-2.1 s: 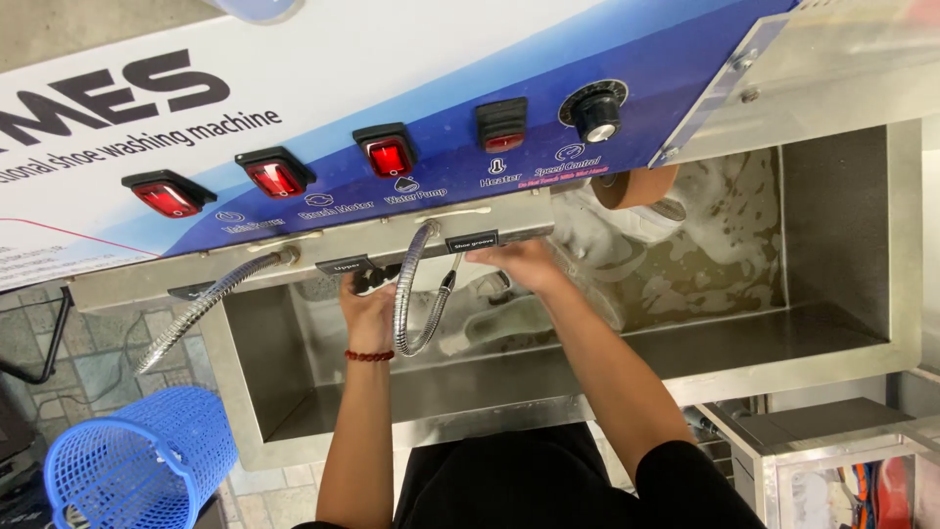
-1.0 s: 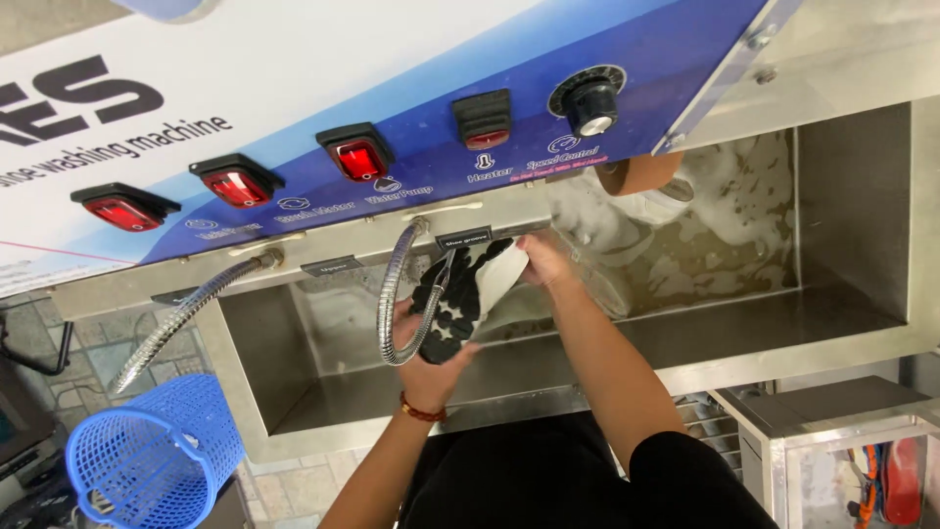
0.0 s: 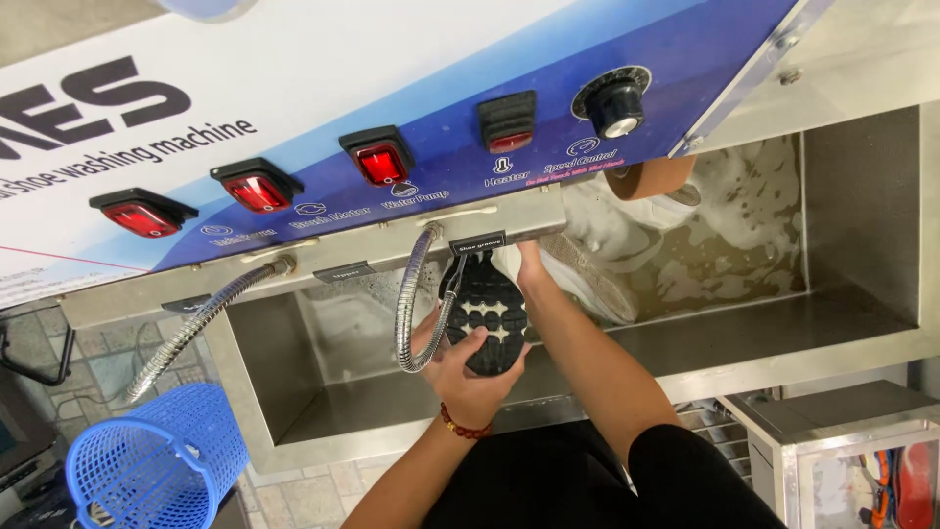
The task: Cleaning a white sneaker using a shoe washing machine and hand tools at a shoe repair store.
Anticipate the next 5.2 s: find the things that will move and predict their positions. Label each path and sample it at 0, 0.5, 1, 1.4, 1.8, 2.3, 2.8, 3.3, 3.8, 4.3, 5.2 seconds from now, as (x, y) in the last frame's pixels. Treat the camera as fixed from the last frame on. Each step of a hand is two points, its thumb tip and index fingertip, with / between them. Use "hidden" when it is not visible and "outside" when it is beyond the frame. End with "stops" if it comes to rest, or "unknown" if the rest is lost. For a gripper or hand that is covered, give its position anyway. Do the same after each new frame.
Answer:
white sneaker with black sole: (485, 306) (486, 299) (492, 275) (492, 297) (484, 301) (487, 265) (497, 261) (503, 286) (516, 350) (453, 350) (356, 318)
left hand: (519, 337)/(474, 322) (521, 331)/(486, 320) (532, 298)/(483, 282) (540, 336)/(489, 324) (502, 360)/(460, 343) (444, 277)/(421, 259) (436, 263)/(416, 242) (437, 271)/(423, 250) (446, 343)/(455, 312) (377, 311)/(388, 291) (296, 260)/(317, 260)
right hand: (520, 198)/(491, 192) (529, 193)/(494, 185) (526, 195)/(498, 189) (520, 211)/(502, 206) (524, 228)/(507, 217) (532, 196)/(527, 175) (541, 207)/(551, 182) (559, 260)/(571, 246) (584, 326)/(553, 305) (507, 358)/(501, 326) (383, 333)/(386, 314)

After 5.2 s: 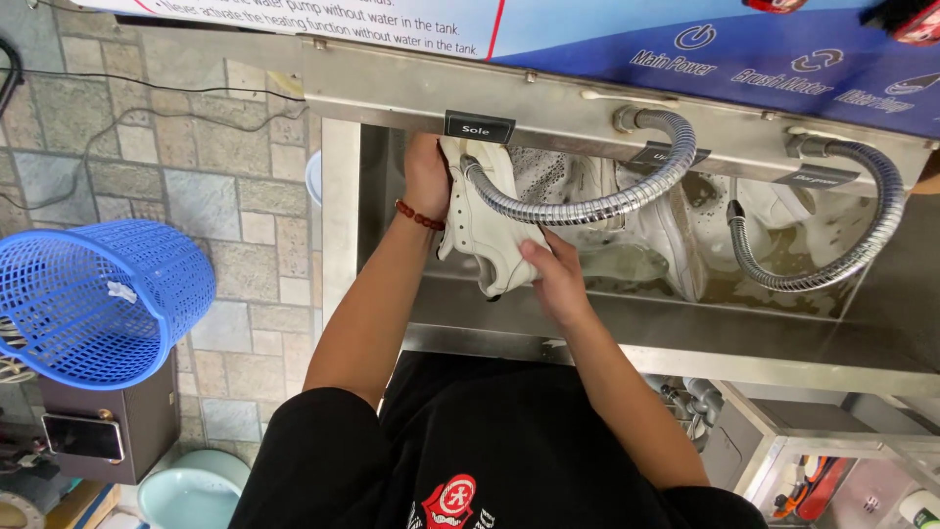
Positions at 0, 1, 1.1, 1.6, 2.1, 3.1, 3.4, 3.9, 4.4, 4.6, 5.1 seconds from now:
white sneaker with black sole: (488, 217) (503, 214) (503, 209) (504, 212) (508, 223) (436, 262) (430, 264) (467, 291) (511, 317) (509, 324) (523, 343)
small white sponge: hidden hidden hidden hidden hidden (544, 271) (554, 258) (575, 231) (590, 289) (572, 299) (568, 317)
left hand: (439, 128)/(461, 138) (463, 134)/(473, 121) (463, 139)/(470, 128) (449, 124)/(462, 117) (461, 161)/(481, 128) (419, 223)/(403, 206) (408, 232)/(384, 220) (461, 266)/(441, 246) (535, 310)/(515, 279) (536, 312)/(525, 284) (551, 323)/(532, 297)
right hand: (527, 243)/(516, 223) (556, 237)/(542, 218) (554, 231)/(541, 213) (554, 232)/(536, 205) (559, 262)/(547, 222) (573, 256)/(573, 251) (540, 271)/(528, 264) (571, 243)/(593, 247) (570, 296)/(581, 269) (555, 314)/(558, 286) (557, 320)/(561, 312)

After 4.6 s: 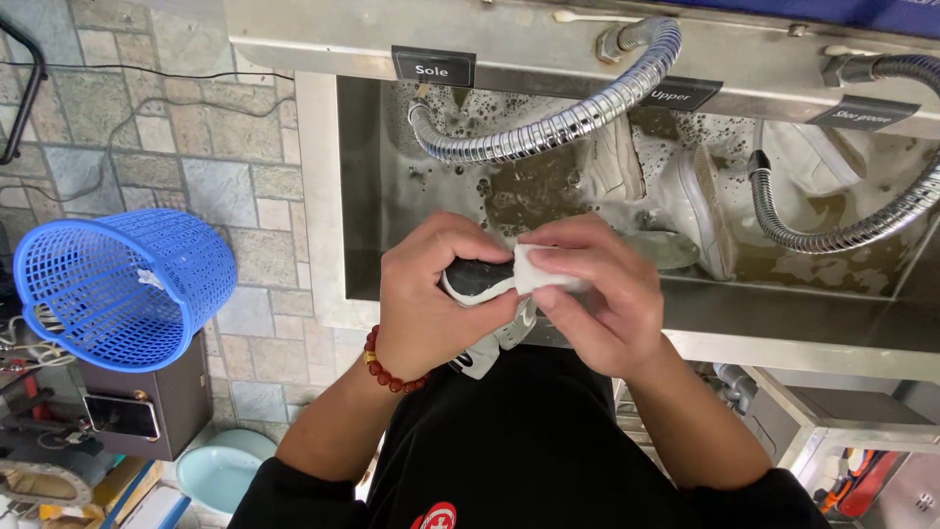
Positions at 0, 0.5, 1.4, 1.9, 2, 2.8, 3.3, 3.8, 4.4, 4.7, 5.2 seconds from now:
white sneaker with black sole: (485, 301) (500, 323) (505, 321) (509, 320) (514, 314) (518, 316) (521, 311) (514, 315) (523, 320) (519, 276) (535, 262)
small white sponge: (543, 269) (534, 288) (536, 290) (532, 292) (551, 283) (542, 288) (568, 271) (548, 284) (530, 285) (602, 220) (572, 205)
left hand: (516, 287)/(501, 254) (534, 300)/(508, 270) (535, 298)/(510, 263) (553, 300)/(520, 264) (548, 295)/(521, 263) (551, 302)/(519, 264) (551, 285)/(520, 250) (548, 294)/(520, 261) (557, 291)/(527, 257) (486, 240)/(466, 212) (489, 195)/(483, 162)
right hand: (537, 290)/(536, 256) (538, 296)/(537, 285) (548, 296)/(557, 292) (530, 303)/(539, 293) (560, 293)/(570, 284) (553, 298)/(560, 290) (577, 285)/(590, 250) (564, 290)/(570, 275) (545, 295)/(547, 280) (601, 229)/(607, 210) (610, 258)/(561, 232)

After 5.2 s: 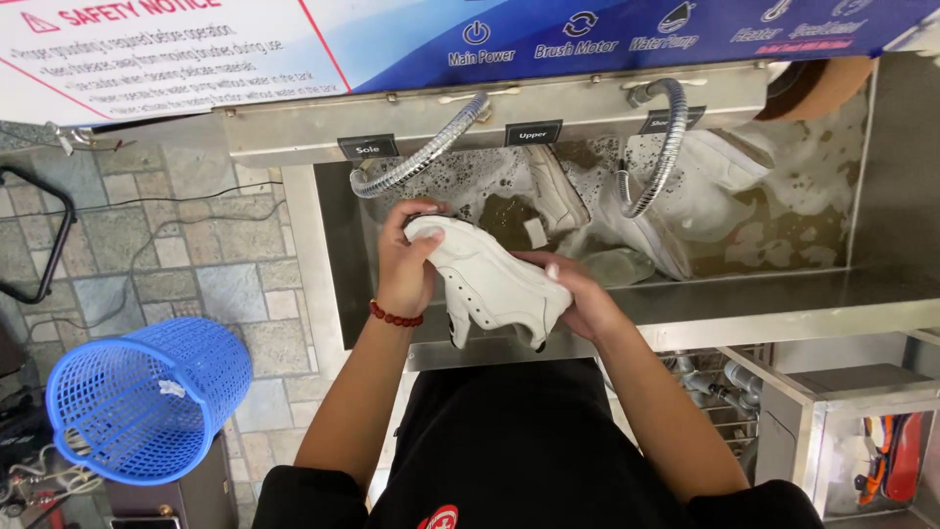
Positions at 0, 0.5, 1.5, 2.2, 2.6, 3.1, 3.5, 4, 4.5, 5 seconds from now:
white sneaker with black sole: (492, 282) (597, 241) (452, 226) (642, 265) (739, 222) (761, 215) (775, 215) (792, 213) (781, 212) (784, 211)
left hand: (441, 234)/(432, 210) (539, 153)/(556, 156) (380, 149)/(389, 142) (597, 180)/(615, 187) (692, 136)/(707, 134) (695, 136)/(713, 129) (699, 142)/(698, 141) (735, 134)/(743, 143) (719, 133)/(734, 133) (721, 124)/(736, 130)
right hand: (551, 267)/(513, 257) (655, 264)/(638, 243) (480, 228)/(479, 205) (695, 293)/(670, 277) (789, 253)/(754, 243) (824, 235)/(774, 229) (847, 228)/(796, 232) (853, 231)/(799, 227) (850, 238)/(798, 236) (856, 240)/(809, 240)

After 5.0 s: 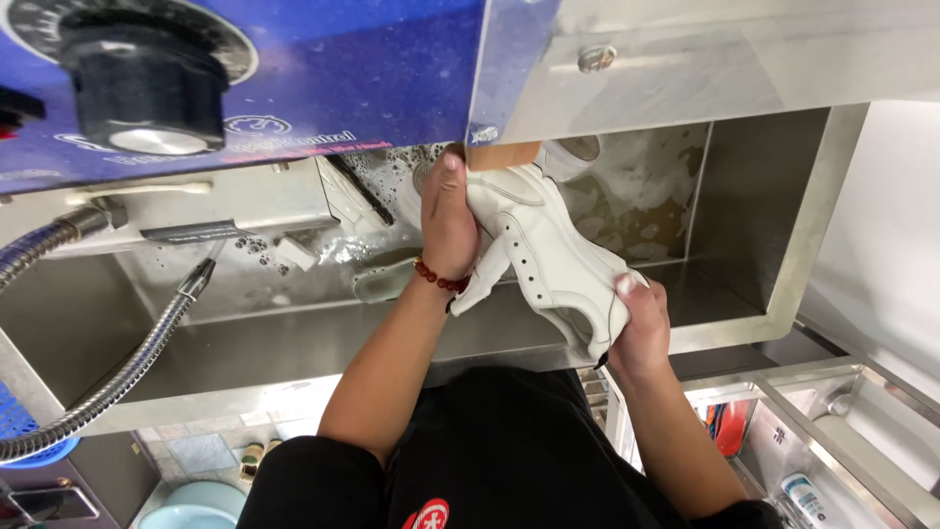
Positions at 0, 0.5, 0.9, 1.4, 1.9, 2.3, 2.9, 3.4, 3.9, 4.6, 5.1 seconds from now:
white sneaker with black sole: (546, 253) (547, 296) (540, 307) (572, 230) (569, 222) (558, 215) (529, 208) (533, 216) (559, 199) (570, 179) (549, 194)
left hand: (447, 152)/(489, 148) (465, 222)/(500, 227) (467, 249)/(509, 241) (487, 183)/(498, 160) (504, 198)/(499, 146) (491, 194)/(481, 138) (444, 187)/(440, 150) (438, 228)/(426, 187) (500, 218)/(488, 177) (501, 181)/(501, 148) (482, 189)/(487, 156)
right hand: (628, 283)/(595, 271) (615, 322)/(585, 281) (606, 327)/(584, 286) (660, 213)/(620, 215) (659, 202)/(624, 208) (647, 191)/(623, 208) (607, 170)/(595, 169) (617, 166)/(599, 161) (662, 135)/(622, 127) (666, 111)/(634, 102) (648, 137)/(607, 147)

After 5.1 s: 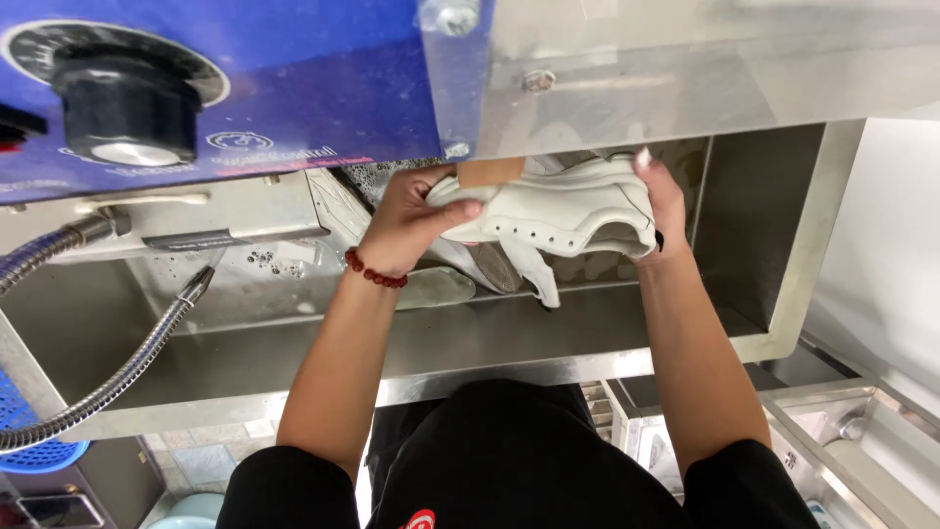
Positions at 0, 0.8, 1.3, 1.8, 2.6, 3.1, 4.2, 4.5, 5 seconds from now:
white sneaker with black sole: (546, 209) (528, 234) (531, 260) (492, 260) (480, 210) (498, 257) (524, 212) (536, 217) (509, 210)
left hand: (479, 203)/(485, 171) (468, 241)/(470, 198) (458, 268)/(470, 223) (421, 283)/(422, 243) (393, 199)/(403, 178) (431, 308)/(426, 265) (517, 225)/(503, 177) (536, 238)/(520, 169) (501, 214)/(499, 174)
right hand: (645, 155)/(605, 164) (629, 174)/(580, 177) (639, 200)/(583, 200) (594, 197)/(546, 175) (577, 143)/(546, 141) (581, 191)/(534, 176) (586, 126)/(526, 111) (602, 107)/(547, 89) (547, 115)/(498, 118)

